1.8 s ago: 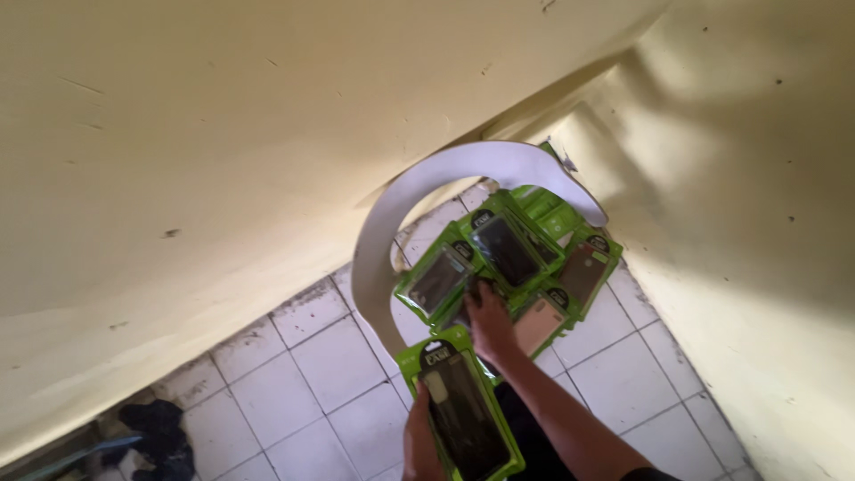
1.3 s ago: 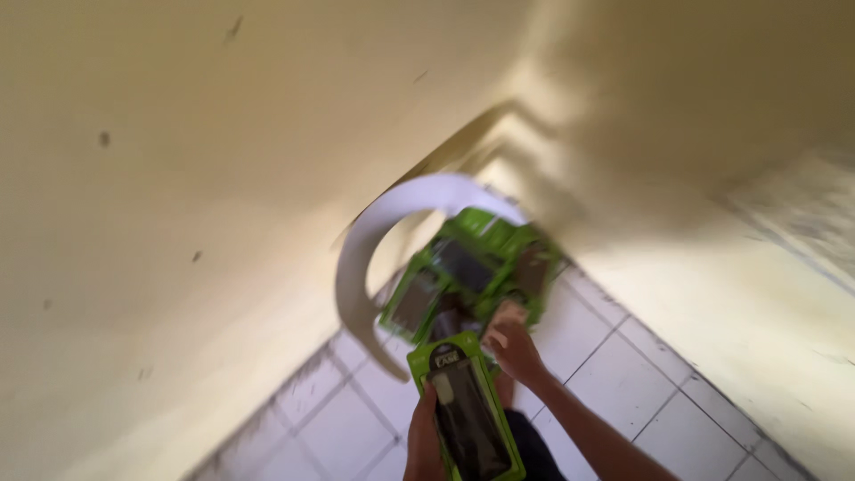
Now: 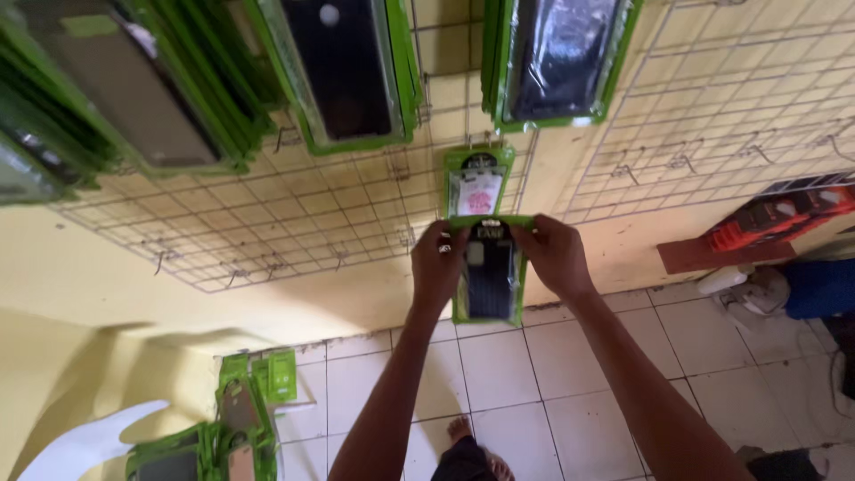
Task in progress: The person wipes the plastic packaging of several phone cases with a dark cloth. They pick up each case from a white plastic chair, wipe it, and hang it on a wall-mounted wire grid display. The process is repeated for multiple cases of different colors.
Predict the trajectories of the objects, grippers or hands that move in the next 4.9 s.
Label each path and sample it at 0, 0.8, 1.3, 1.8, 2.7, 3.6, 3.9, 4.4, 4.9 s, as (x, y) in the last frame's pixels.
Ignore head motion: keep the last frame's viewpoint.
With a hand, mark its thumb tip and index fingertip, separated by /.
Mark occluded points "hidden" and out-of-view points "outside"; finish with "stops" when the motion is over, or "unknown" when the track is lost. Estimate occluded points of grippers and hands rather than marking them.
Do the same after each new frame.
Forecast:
dark phone case in green packaging: (489, 271) (476, 191) (467, 178) (481, 190) hidden hidden hidden hidden hidden
black phone case with round sticker in green packaging: (168, 464) (168, 464) (168, 464) (168, 464) (168, 464) (168, 464) (168, 464) (194, 452) (197, 450)
dark cloth: outside outside outside outside outside outside outside (313, 439) (316, 439)
left hand: (465, 229)/(458, 231) (449, 143)/(441, 145) (444, 157)/(430, 180) (411, 291)/(410, 289) outside outside outside (241, 453)/(225, 473) (238, 455)/(228, 463)
right hand: (519, 230)/(526, 242) (492, 142)/(501, 159) (487, 154)/(497, 167) (511, 267)/(508, 276) (344, 456)/(351, 460) outside (287, 476)/(278, 469) (321, 425)/(317, 421) (321, 425)/(316, 419)

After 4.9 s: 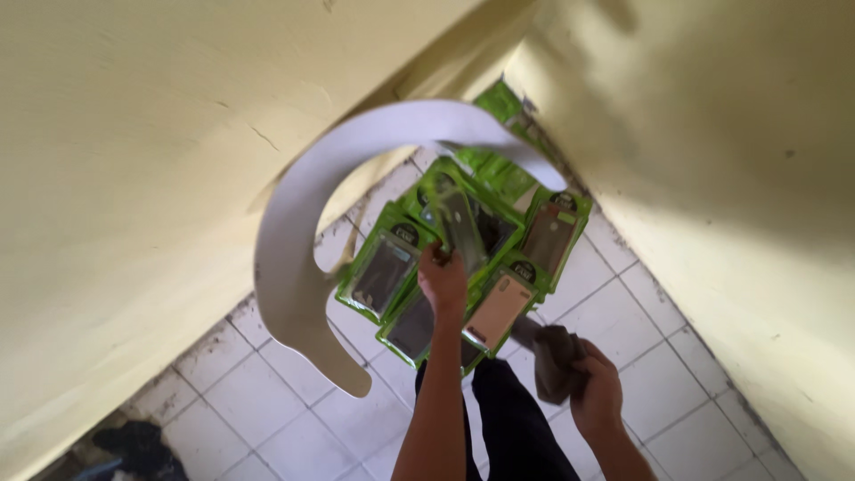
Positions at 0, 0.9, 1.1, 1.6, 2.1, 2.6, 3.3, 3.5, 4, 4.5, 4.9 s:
black phone case with round sticker in green packaging: (458, 224) outside outside outside outside outside outside outside outside outside outside
dark cloth: (556, 361) hidden hidden hidden hidden hidden hidden hidden hidden hidden outside
left hand: (456, 249)/(439, 240) outside/(442, 477) outside outside outside outside outside/(319, 457) (183, 480)/(315, 478) outside outside/(324, 461) (366, 394)/(412, 369)
right hand: (578, 359)/(567, 334) outside outside unknown

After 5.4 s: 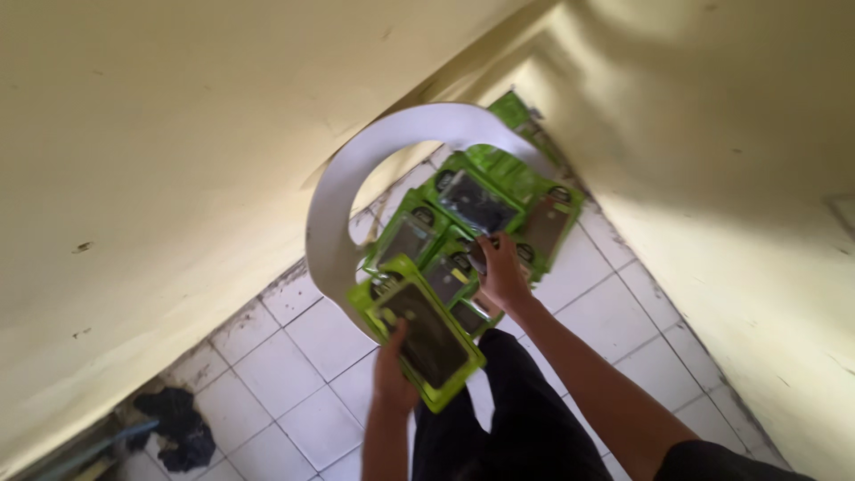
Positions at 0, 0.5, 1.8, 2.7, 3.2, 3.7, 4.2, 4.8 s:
black phone case with round sticker in green packaging: (418, 330) (434, 348) outside outside outside outside hidden hidden
dark cloth: (485, 251) (464, 219) (461, 195) stops
left hand: (400, 324)/(416, 315) (418, 332)/(434, 326) outside outside outside outside outside/(626, 474) (421, 320)/(417, 305)
right hand: (479, 276)/(478, 241) (462, 254)/(451, 222) outside outside outside outside outside (498, 319)/(495, 286)

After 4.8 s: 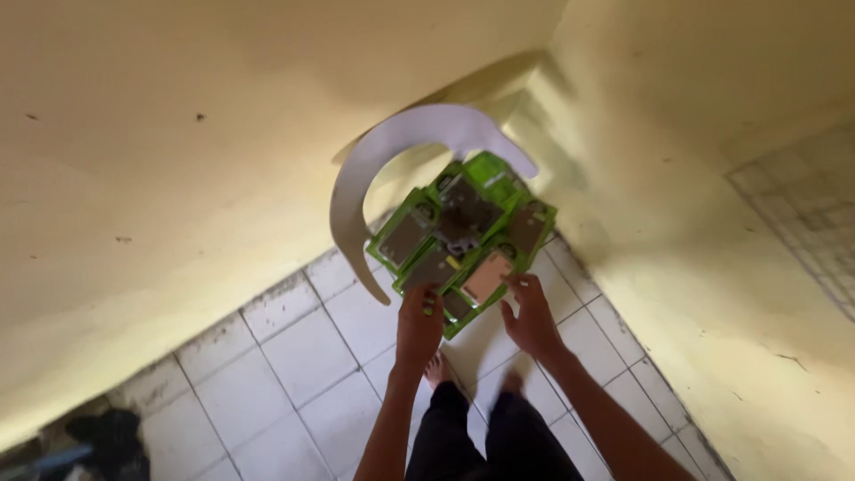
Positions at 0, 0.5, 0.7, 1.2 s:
dark cloth: (460, 224) (466, 226) (472, 223) (532, 202)
left hand: (439, 291)/(436, 278) (452, 252)/(445, 238) (448, 238)/(442, 224) (498, 212)/(474, 203)
right hand: (502, 303)/(502, 273) (467, 245)/(462, 216) (471, 241)/(465, 217) (521, 197)/(530, 179)

